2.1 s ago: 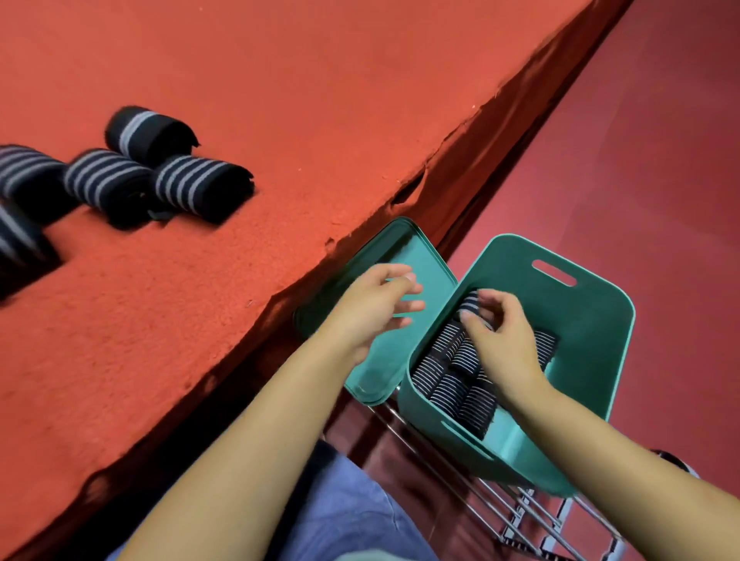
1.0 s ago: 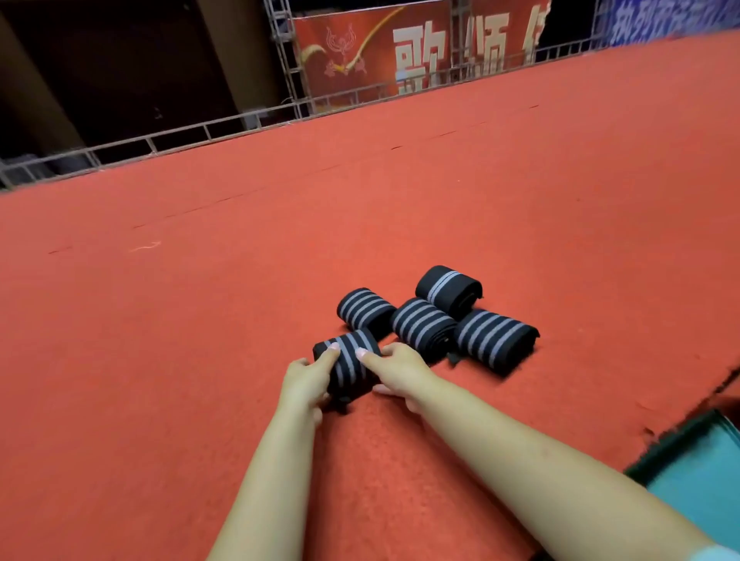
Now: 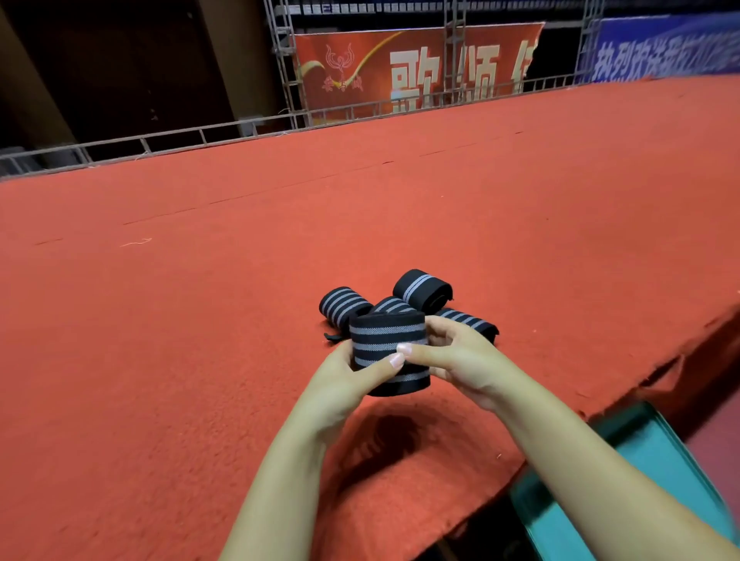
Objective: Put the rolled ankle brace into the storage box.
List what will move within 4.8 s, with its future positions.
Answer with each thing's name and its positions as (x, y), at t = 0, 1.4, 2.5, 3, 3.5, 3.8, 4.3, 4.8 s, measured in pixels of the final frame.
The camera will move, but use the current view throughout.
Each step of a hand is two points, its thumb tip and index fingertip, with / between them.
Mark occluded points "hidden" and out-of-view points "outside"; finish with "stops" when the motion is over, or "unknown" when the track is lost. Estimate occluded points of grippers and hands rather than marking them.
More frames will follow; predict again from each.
rolled black brace with grey stripes: (390, 352) (365, 376) outside outside outside outside outside outside
rolled black brace with grey stripes: (472, 324) (445, 344) outside outside outside outside stops
left hand: (405, 361)/(396, 340) (371, 378)/(374, 366) outside/(733, 528) outside/(723, 523) outside outside outside outside
right hand: (397, 349)/(392, 328) (432, 358)/(445, 325) outside outside outside outside outside outside

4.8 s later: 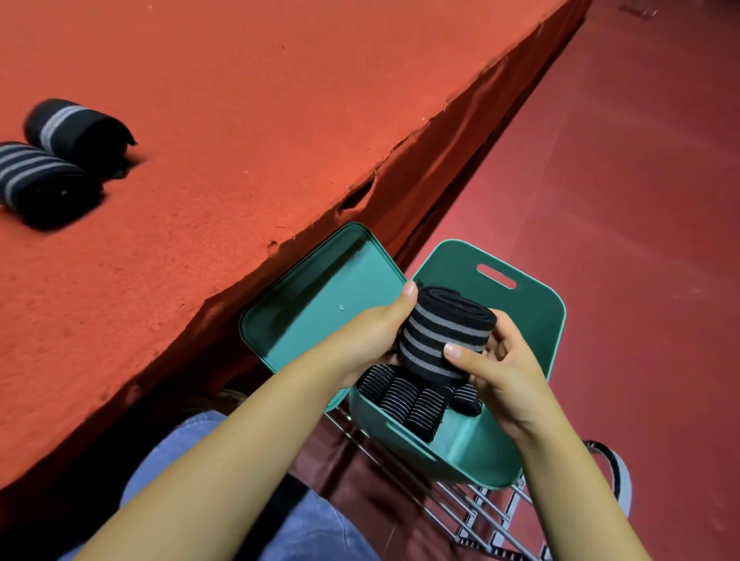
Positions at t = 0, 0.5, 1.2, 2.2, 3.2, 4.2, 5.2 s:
rolled black brace with grey stripes: (446, 334) (466, 354) (462, 364) hidden hidden hidden (468, 373)
rolled black brace with grey stripes: (46, 185) (46, 185) (46, 185) (46, 185) outside outside (362, 271)
rolled black brace with double centre stripe: (79, 136) (79, 136) (79, 136) (79, 136) (79, 136) (28, 136) (422, 374)
left hand: (418, 284)/(438, 316) (386, 289)/(401, 304) (389, 286)/(407, 307) (89, 177)/(108, 179) outside outside (381, 280)/(365, 270)
right hand: (441, 358)/(456, 319) (455, 351)/(465, 347) (462, 352)/(479, 370) (201, 201)/(219, 185) outside (29, 135)/(54, 140) (419, 381)/(426, 385)

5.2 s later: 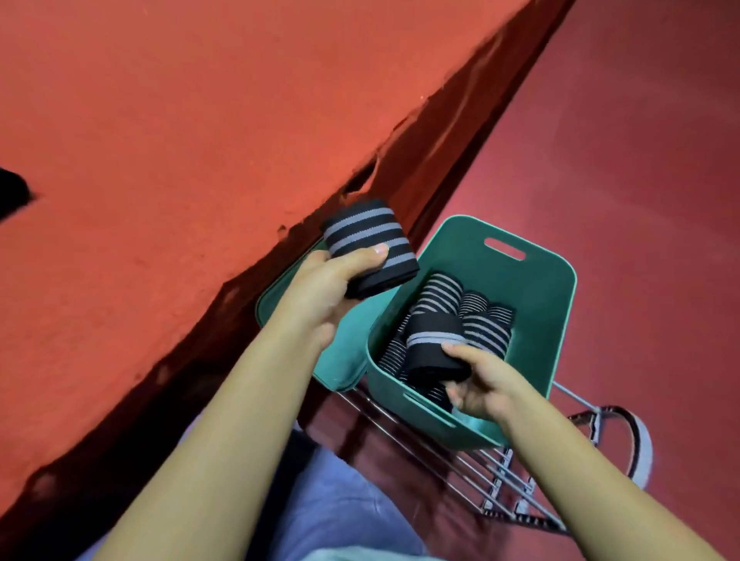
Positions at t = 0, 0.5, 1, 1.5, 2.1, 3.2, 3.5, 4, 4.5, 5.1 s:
rolled black brace with grey stripes: (370, 248) (381, 259) (388, 269) (407, 280) (460, 269) (451, 276) stops
rolled black brace with double centre stripe: (436, 347) (404, 358) (405, 361) (401, 365) stops
rolled black brace with grey stripes: (10, 192) (10, 192) (10, 192) (10, 192) (10, 192) (10, 192) (10, 192) (10, 192) outside (141, 168)
left hand: (389, 253)/(373, 248) (399, 261)/(381, 256) (403, 277)/(387, 270) (428, 290)/(408, 282) (423, 262)/(423, 274) (373, 242)/(384, 255) (240, 201)/(257, 209) outside outside (107, 174)/(99, 167)
right hand: (434, 355)/(441, 359) (392, 367)/(389, 374) (393, 367)/(407, 374) (475, 261)/(448, 277) (463, 275)/(460, 272) (443, 250)/(457, 244) (331, 193)/(328, 197) outside outside (106, 151)/(144, 153)

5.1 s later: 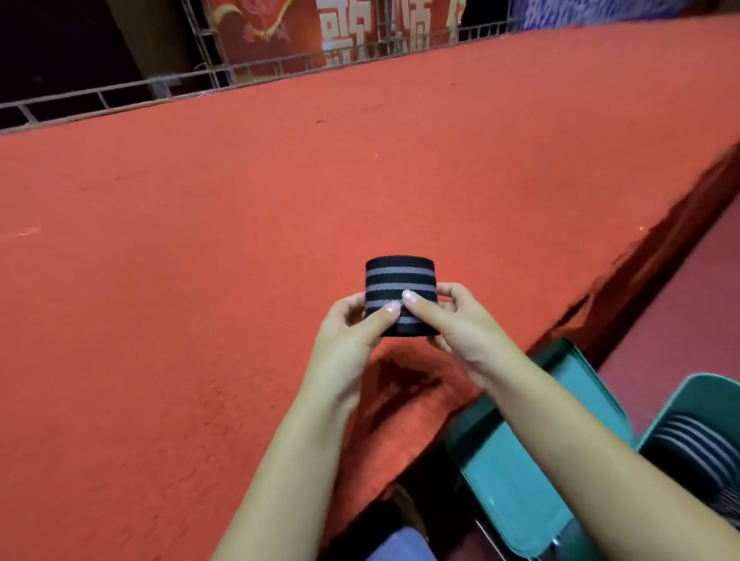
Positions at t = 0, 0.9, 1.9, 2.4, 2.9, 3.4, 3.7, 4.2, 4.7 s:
rolled black brace with grey stripes: (401, 296) outside outside outside outside hidden hidden hidden hidden
teal storage box lid: (534, 451) (534, 451) (534, 451) (529, 434) (592, 429) (734, 463) outside outside outside
left hand: (397, 311)/(384, 299) (693, 455)/(701, 452) (535, 418)/(547, 415) (469, 447)/(460, 449) (557, 461)/(566, 431) (641, 474)/(576, 419) (615, 511)/(606, 486) (627, 509)/(619, 482) (634, 512)/(622, 474)
right hand: (401, 294)/(413, 289) outside (624, 413)/(624, 405) (560, 422)/(548, 412) (582, 393)/(596, 395) outside outside outside outside

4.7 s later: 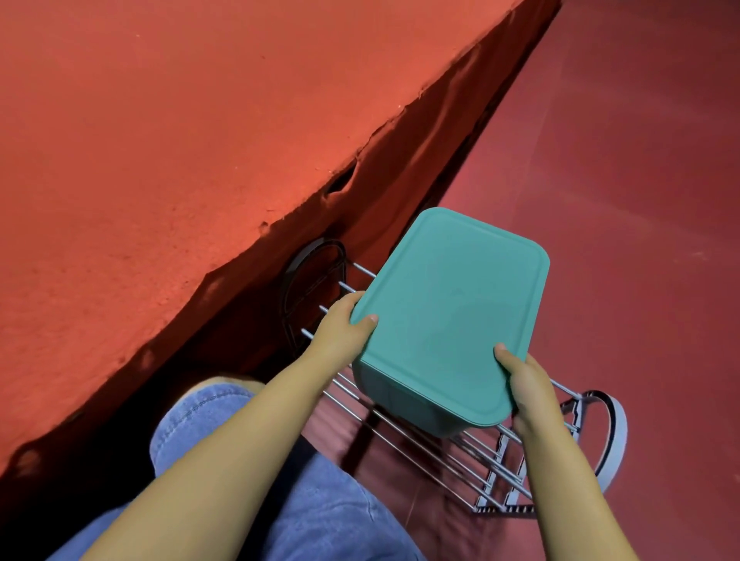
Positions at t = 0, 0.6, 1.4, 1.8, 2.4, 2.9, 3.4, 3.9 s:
left hand: (374, 315)/(371, 294) (371, 319)/(378, 290) (368, 299)/(377, 281) (368, 298)/(379, 282) (371, 302)/(377, 280) (369, 303)/(367, 281) (369, 306)/(366, 283) (375, 303)/(360, 280)
right hand: (496, 349)/(493, 343) (535, 256)/(532, 255) (539, 247)/(532, 245) (531, 246)/(519, 240) (524, 250)/(521, 236) (432, 221)/(431, 206) (446, 210)/(452, 212) (443, 226)/(447, 209)

